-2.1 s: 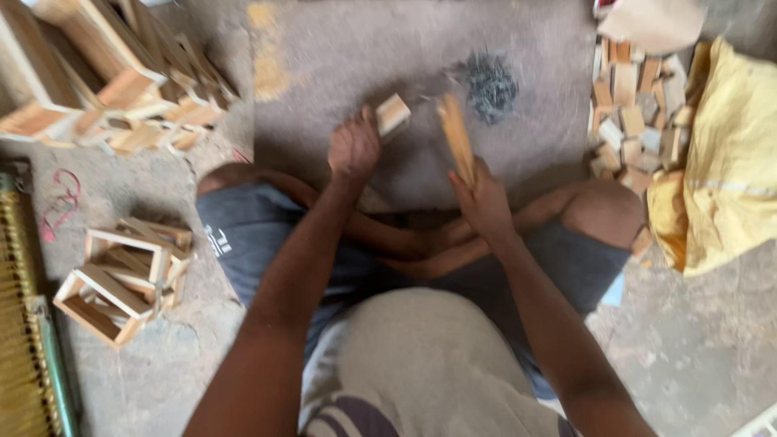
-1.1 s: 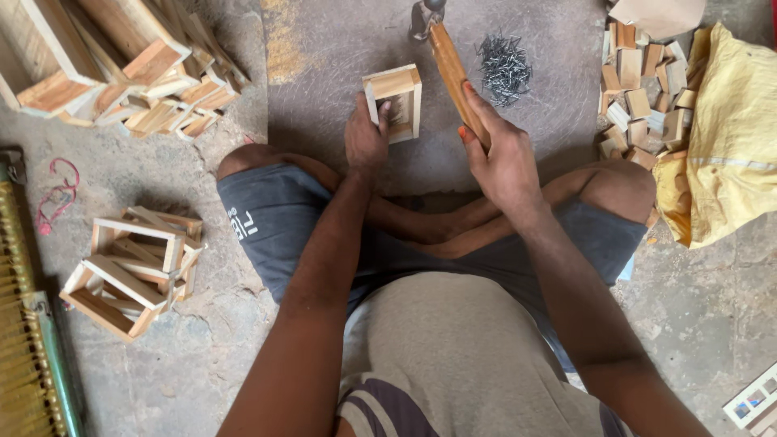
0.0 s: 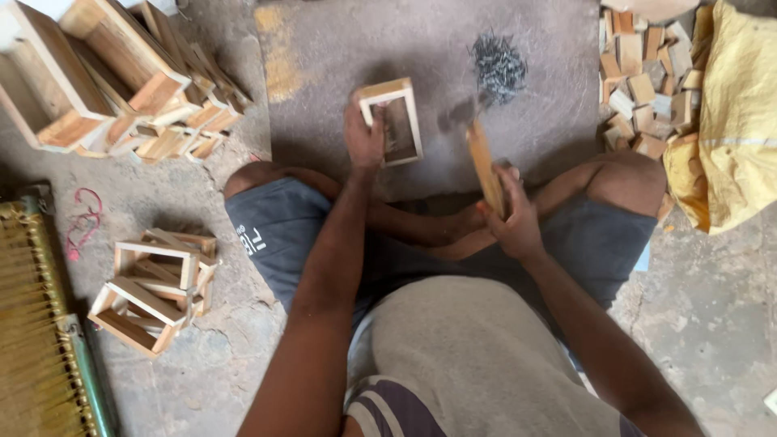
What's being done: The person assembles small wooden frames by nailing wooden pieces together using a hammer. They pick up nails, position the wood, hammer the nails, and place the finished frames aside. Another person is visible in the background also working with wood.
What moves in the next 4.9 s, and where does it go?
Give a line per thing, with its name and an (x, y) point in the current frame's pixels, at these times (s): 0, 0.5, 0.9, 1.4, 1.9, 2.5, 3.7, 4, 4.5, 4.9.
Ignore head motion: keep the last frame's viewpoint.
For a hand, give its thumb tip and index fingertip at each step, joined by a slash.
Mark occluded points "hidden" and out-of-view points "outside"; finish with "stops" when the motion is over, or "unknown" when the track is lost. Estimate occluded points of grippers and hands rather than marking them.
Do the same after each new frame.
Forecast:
ball-peen hammer with wooden handle: (478, 155) (457, 80) (469, 168) (457, 177) (456, 179) (441, 206) (476, 185) (473, 171) (484, 135) (490, 142)
small wooden box with base: (391, 121) (395, 116) (389, 108) (72, 28) (109, 55) stops
small rectangular wooden frame: (136, 316) (136, 316) (136, 316) (136, 316) (136, 316) (90, 319) (417, 154) (397, 129) (395, 125) (393, 109)
left hand: (383, 99)/(362, 80) (383, 109)/(372, 88) (368, 102)/(343, 71) (54, 36)/outside (5, 165)/outside (111, 302)/(106, 309) (407, 161)/(397, 136) (384, 132)/(377, 118) (396, 137)/(377, 117) (404, 144)/(384, 95)
right hand: (479, 200)/(499, 164) (473, 144)/(481, 103) (471, 194)/(482, 174) (456, 195)/(471, 168) (459, 188)/(471, 164) (431, 171)/(431, 159) (461, 199)/(479, 172) (466, 200)/(473, 195) (472, 181)/(482, 170) (479, 188)/(492, 171)

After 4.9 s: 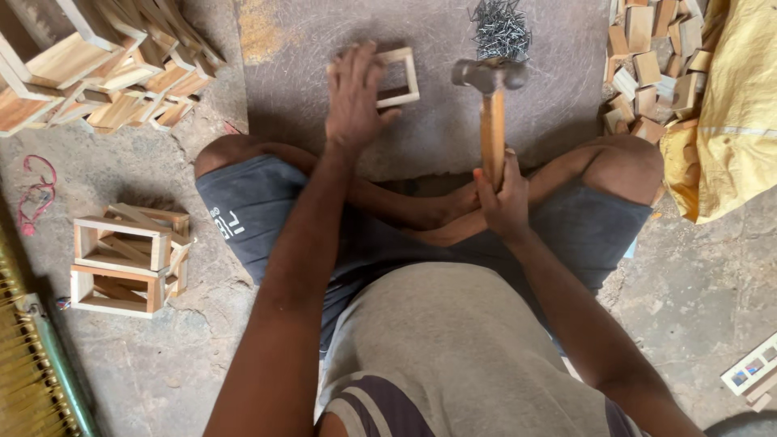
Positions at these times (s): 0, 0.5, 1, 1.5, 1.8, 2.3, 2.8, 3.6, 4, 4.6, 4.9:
ball-peen hammer with wooden handle: (492, 121) (482, 54) (466, 156) (468, 168) (477, 153) (481, 162) (461, 126) stops
small rectangular wooden frame: (386, 79) (387, 78) (388, 73) (383, 90) (383, 90) (383, 90) (383, 90) (383, 90) (377, 102) (359, 97) (354, 94)
thin flat wooden board: outside outside outside outside outside outside (349, 36) (368, 86) (376, 93) (360, 87) (354, 87)
left hand: (398, 119)/(376, 64) (403, 108)/(369, 46) (401, 104)/(366, 43) (380, 17)/outside outside outside (329, 98)/(358, 63) (349, 110)/(332, 63) (341, 123)/(344, 74) (335, 121)/(328, 82) (331, 125)/(328, 90)
right hand: (479, 171)/(493, 152) (460, 109)/(472, 92) (462, 184)/(469, 185) (470, 146)/(477, 131) (475, 133)/(479, 125) (480, 135)/(483, 127) (435, 141)/(437, 116) (365, 140)/(367, 74) (409, 115)/(392, 62) (400, 114)/(402, 91) (400, 111)/(402, 89)

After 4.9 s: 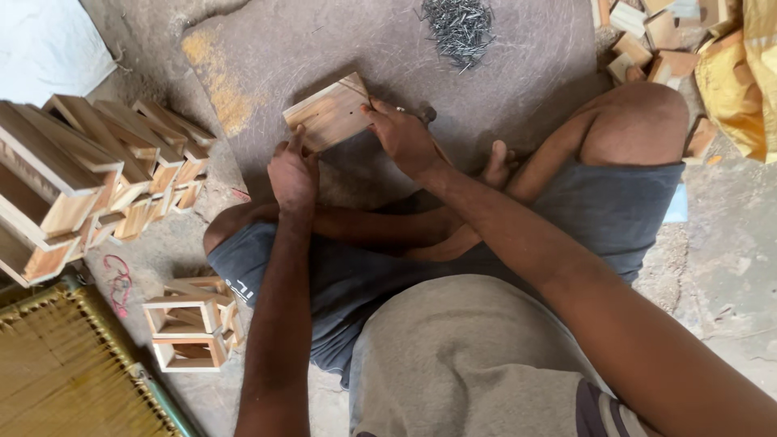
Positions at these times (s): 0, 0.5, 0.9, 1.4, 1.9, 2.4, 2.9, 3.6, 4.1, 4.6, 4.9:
ball-peen hammer with wooden handle: (435, 131) (435, 131) (435, 131) (435, 131) (434, 152) (398, 109) (403, 97) (442, 181) (428, 165) (388, 141) (433, 124)
small rectangular wooden frame: (330, 120) (331, 119) (330, 119) (334, 126) (337, 118) (336, 115) (340, 112) (345, 111) (349, 97) (350, 93) (359, 85)
thin flat wooden board: (329, 113) (332, 111) (331, 110) (332, 120) (332, 113) (333, 110) (337, 107) (345, 106) (348, 92) (348, 88) (357, 80)
left hand: (315, 157)/(301, 126) (344, 135)/(326, 107) (467, 61)/(463, 62) (358, 78)/(359, 74) (356, 90)/(358, 86) (362, 92)/(359, 87) (347, 88)/(335, 66) (462, 85)/(458, 82) (341, 125)/(339, 121) (349, 124)/(346, 122) (358, 132)/(312, 87)
right hand: (368, 129)/(363, 107) (377, 125)/(369, 111) (380, 131)/(372, 107) (382, 137)/(369, 115) (415, 168)/(426, 141) (415, 137)/(422, 111) (418, 133)/(426, 113) (439, 194)/(453, 197) (428, 187)/(441, 187) (411, 170)/(416, 152) (445, 180)/(451, 160)

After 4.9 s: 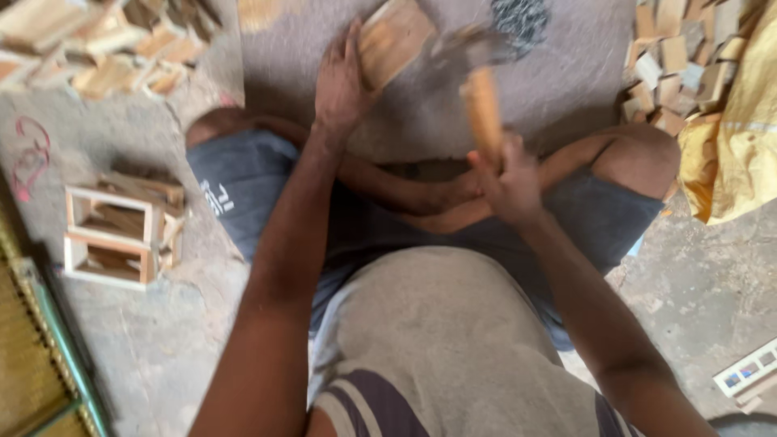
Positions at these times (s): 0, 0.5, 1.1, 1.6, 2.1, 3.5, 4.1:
ball-peen hammer with wooden handle: (482, 103) (436, 93) (458, 56) (463, 161) hidden (468, 179) (468, 192)
small rectangular wooden frame: (392, 49) (393, 47) (393, 38) (378, 53) (384, 87) (400, 91) (400, 91)
thin flat wooden board: (392, 42) (393, 42) (393, 34) (377, 48) (383, 78) (401, 84) (401, 84)
left hand: (383, 94)/(356, 29) (381, 99)/(349, 26) (380, 87)/(342, 25) (412, 52)/(424, 15) (354, 95)/(342, 90) (487, 56)/(489, 51) (427, 39)/(428, 40)
right hand: (477, 161)/(488, 143) (451, 142)/(462, 124) (463, 104)/(474, 92) (449, 156)/(465, 137) (422, 86)/(432, 90) (457, 177)/(453, 150) (460, 171)/(464, 135)

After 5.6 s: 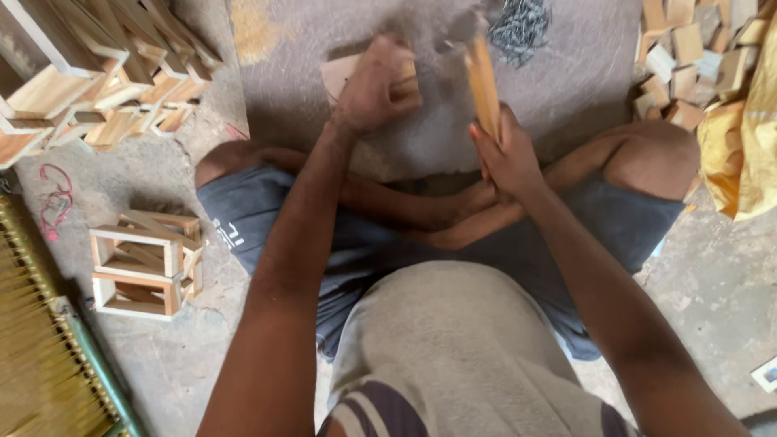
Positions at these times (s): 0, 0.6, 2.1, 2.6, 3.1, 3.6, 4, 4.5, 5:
ball-peen hammer with wooden handle: (482, 85) (465, 165) (557, 186) (578, 139) (496, 122) (431, 41) (393, 47) (436, 43) (495, 131)
small rectangular wooden frame: (370, 87) (380, 80) (385, 80) (395, 85) (352, 72) (367, 69) (370, 76) (369, 68) (401, 91)
thin flat wooden board: (370, 83) (379, 75) (385, 77) (371, 77) (356, 76) (371, 80) (374, 85) (371, 81) (399, 91)
left hand: (401, 91)/(401, 61) (464, 76)/(460, 70) (378, 122)/(343, 59) (391, 114)/(377, 76) (345, 61)/(330, 44) (355, 71)/(339, 64) (355, 73)/(337, 61) (358, 75)/(329, 57) (426, 98)/(423, 75)
right hand: (473, 133)/(480, 131) (467, 184)/(472, 188) (464, 198)/(472, 174) (507, 188)/(517, 165) (482, 183)/(489, 168) (435, 110)/(451, 55) (411, 122)/(409, 62) (451, 125)/(454, 72) (496, 181)/(501, 155)

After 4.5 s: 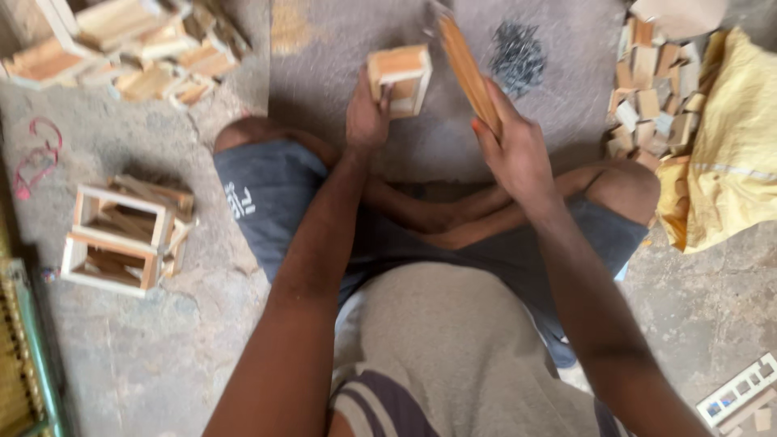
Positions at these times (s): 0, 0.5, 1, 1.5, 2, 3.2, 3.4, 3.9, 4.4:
ball-peen hammer with wooden handle: (466, 70) (493, 163) (513, 145) (497, 97) (487, 142) (498, 176) (493, 167) (487, 155) (487, 155)
small rectangular wooden frame: (399, 81) (419, 110) (415, 113) (423, 119) (384, 69) (69, 4) stops
thin flat wooden board: (402, 91) (421, 108) (422, 117) (429, 129) (384, 70) hidden hidden hidden hidden
small rectangular wooden frame: (120, 216) (120, 216) (120, 216) (120, 216) (120, 216) (120, 216) (111, 208) (352, 168) (444, 164)
left hand: (393, 82)/(370, 62) (443, 118)/(444, 99) (414, 98)/(401, 79) (418, 110)/(401, 80) (357, 70)/(320, 34) (135, 197)/(92, 212) (124, 183)/(73, 188) (319, 196)/(332, 187) (431, 167)/(434, 141)
right hand: (480, 131)/(492, 87) (496, 199)/(502, 179) (513, 199)/(537, 168) (519, 155)/(532, 109) (484, 180)/(500, 151) (486, 165)/(491, 157) (481, 173)/(487, 165) (433, 201)/(416, 174) (455, 221)/(466, 177)

